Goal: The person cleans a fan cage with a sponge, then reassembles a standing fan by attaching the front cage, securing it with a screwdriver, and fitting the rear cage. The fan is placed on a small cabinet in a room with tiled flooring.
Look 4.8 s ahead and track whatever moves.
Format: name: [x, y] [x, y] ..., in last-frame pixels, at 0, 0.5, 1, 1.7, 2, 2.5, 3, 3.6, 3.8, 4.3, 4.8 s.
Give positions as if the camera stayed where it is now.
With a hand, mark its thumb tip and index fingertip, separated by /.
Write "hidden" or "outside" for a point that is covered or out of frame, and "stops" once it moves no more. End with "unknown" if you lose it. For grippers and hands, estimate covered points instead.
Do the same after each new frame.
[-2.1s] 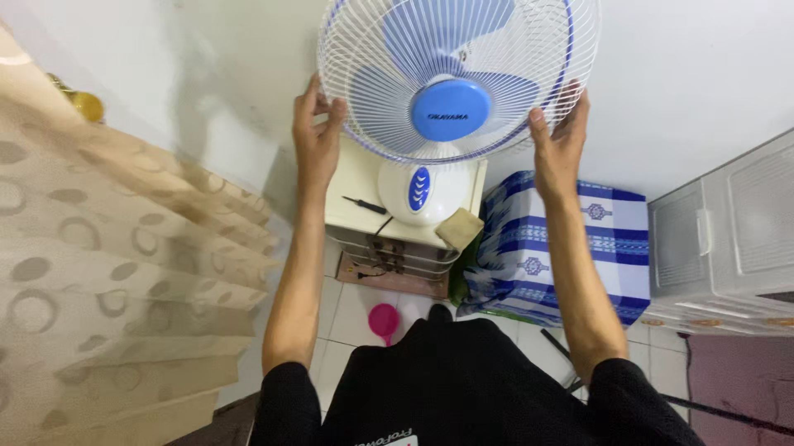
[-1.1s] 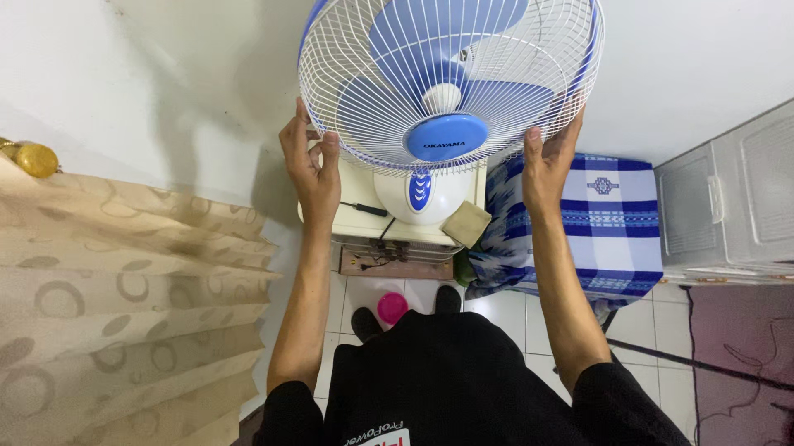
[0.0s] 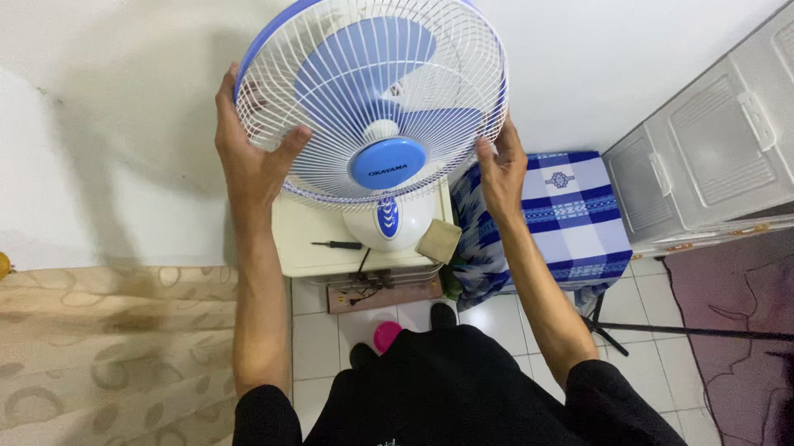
left hand: [306, 132]/[237, 70] [299, 123]/[229, 65] [293, 127]/[230, 70] [293, 135]/[221, 76] [294, 136]/[224, 80] [299, 140]/[230, 83] [300, 152]/[228, 115] [304, 154]/[251, 154] [294, 147]/[234, 139] [301, 139]/[233, 121] [302, 126]/[245, 113]
right hand: [482, 137]/[497, 106] [494, 102]/[487, 91] [489, 105]/[486, 99] [493, 65]/[480, 27] [485, 61]/[482, 32] [479, 58]/[474, 42] [464, 86]/[492, 44] [473, 105]/[495, 91] [472, 106]/[505, 85] [472, 107]/[501, 85] [472, 111]/[503, 94]

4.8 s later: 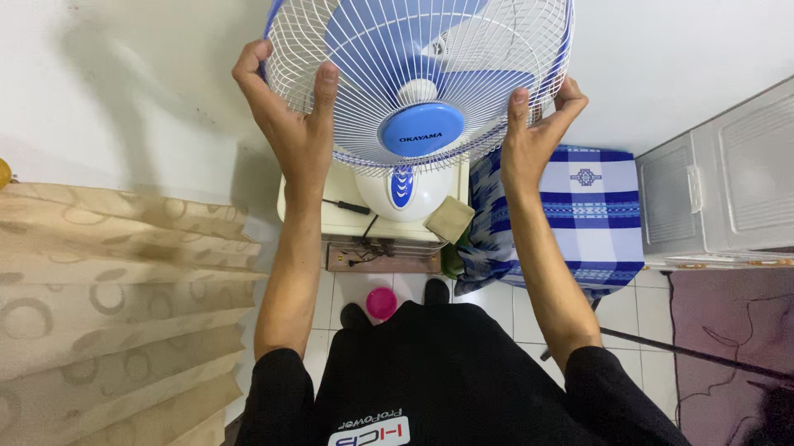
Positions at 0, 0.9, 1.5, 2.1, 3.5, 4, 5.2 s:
left hand: [333, 74]/[273, 47] [328, 69]/[268, 30] [317, 79]/[257, 45] [332, 82]/[266, 46] [377, 21]/outside [410, 21]/outside [380, 110]/[315, 75]
right hand: [517, 92]/[554, 79] [555, 66]/[545, 63] [555, 36]/[558, 3] outside outside outside [440, 92]/[500, 31]

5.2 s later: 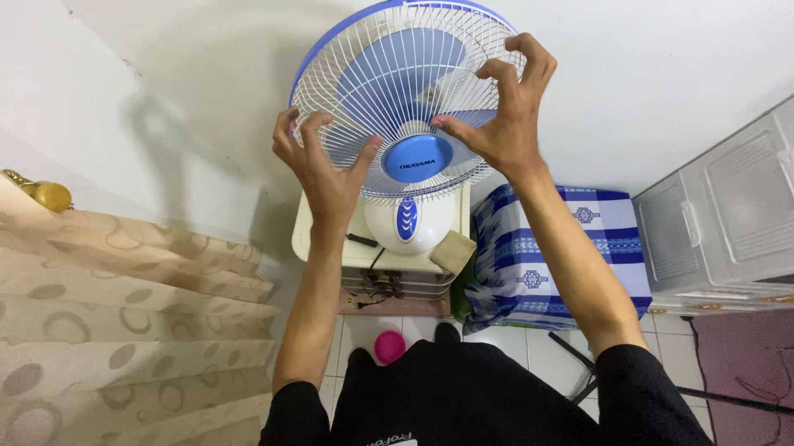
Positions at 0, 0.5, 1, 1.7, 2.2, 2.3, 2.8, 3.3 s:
left hand: [383, 140]/[329, 113] [372, 138]/[307, 105] [361, 157]/[298, 134] [367, 173]/[299, 153] [349, 156]/[287, 132] [347, 154]/[285, 129] [356, 158]/[295, 133] [353, 150]/[290, 123]
right hand: [433, 125]/[480, 75] [427, 143]/[463, 101] [479, 118]/[531, 87] [483, 135]/[545, 104] [476, 123]/[526, 99] [481, 115]/[530, 91] [492, 98]/[534, 78] [490, 88]/[533, 64]

